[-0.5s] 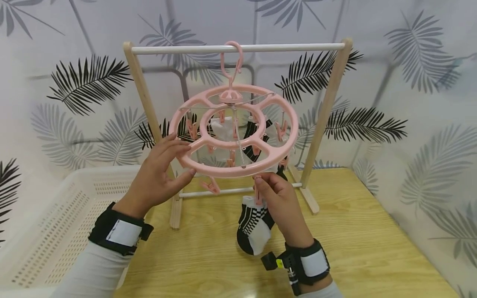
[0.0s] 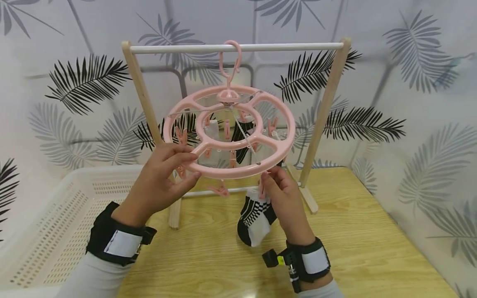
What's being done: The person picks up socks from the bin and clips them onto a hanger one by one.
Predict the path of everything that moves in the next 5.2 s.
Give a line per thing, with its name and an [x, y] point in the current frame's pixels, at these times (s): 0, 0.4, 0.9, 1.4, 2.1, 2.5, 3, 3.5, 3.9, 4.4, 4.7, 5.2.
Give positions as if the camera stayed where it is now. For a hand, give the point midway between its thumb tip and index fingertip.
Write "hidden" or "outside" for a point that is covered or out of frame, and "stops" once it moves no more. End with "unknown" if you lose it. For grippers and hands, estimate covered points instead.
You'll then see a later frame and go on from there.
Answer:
left hand: [203, 166] [218, 172] [225, 173] [231, 173] [232, 172] [232, 173] [229, 173] [202, 158] [136, 152] [101, 156] [116, 181] [118, 211]
right hand: [262, 170] [266, 169] [274, 165] [280, 170] [245, 181] stops

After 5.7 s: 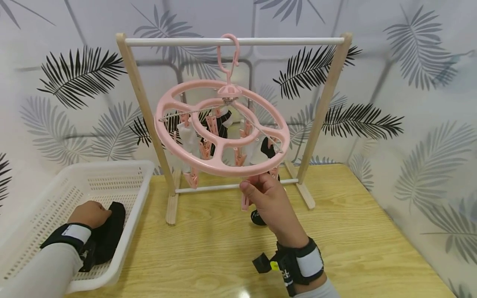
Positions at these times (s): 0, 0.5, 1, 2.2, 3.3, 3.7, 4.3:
plain black sock: [110, 232] [107, 235] [108, 235] [138, 192] [227, 234] [241, 229] hidden
left hand: [118, 211] [117, 215] [117, 213] [150, 175] [232, 209] [244, 199] unknown

